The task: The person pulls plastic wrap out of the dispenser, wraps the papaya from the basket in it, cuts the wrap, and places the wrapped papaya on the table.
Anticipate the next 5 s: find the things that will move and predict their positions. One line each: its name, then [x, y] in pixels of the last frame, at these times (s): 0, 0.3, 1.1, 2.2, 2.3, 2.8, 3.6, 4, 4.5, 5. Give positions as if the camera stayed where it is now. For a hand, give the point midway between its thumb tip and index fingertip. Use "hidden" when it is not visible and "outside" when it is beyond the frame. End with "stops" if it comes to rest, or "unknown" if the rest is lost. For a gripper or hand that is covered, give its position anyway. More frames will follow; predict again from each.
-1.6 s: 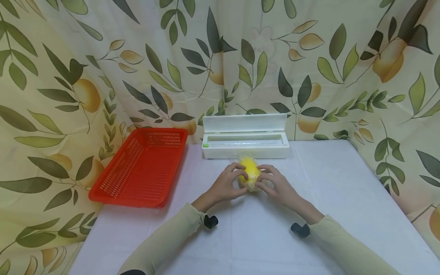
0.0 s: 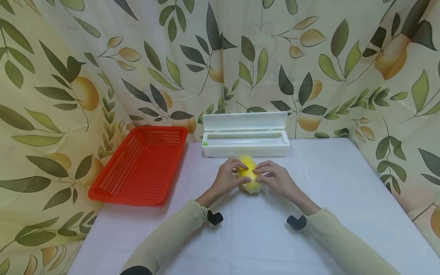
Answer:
left hand: [256, 175] [255, 174] [255, 171] [255, 172] [253, 173] [249, 175] [249, 174] [247, 170] [251, 179] [249, 176]
right hand: [262, 176] [262, 176] [260, 179] [259, 181] [258, 181] [261, 176] [261, 176] [264, 175] [262, 184] [260, 187]

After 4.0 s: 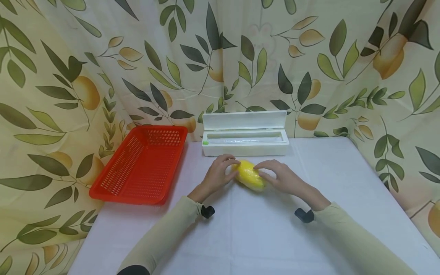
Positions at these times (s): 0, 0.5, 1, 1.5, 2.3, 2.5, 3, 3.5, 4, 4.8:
left hand: [247, 168] [251, 177] [249, 175] [246, 176] [250, 182] [251, 182] [252, 180] [250, 175] stops
right hand: [263, 173] [262, 182] [260, 185] [263, 193] [259, 182] [257, 181] [259, 183] [255, 181] [254, 179] [258, 176]

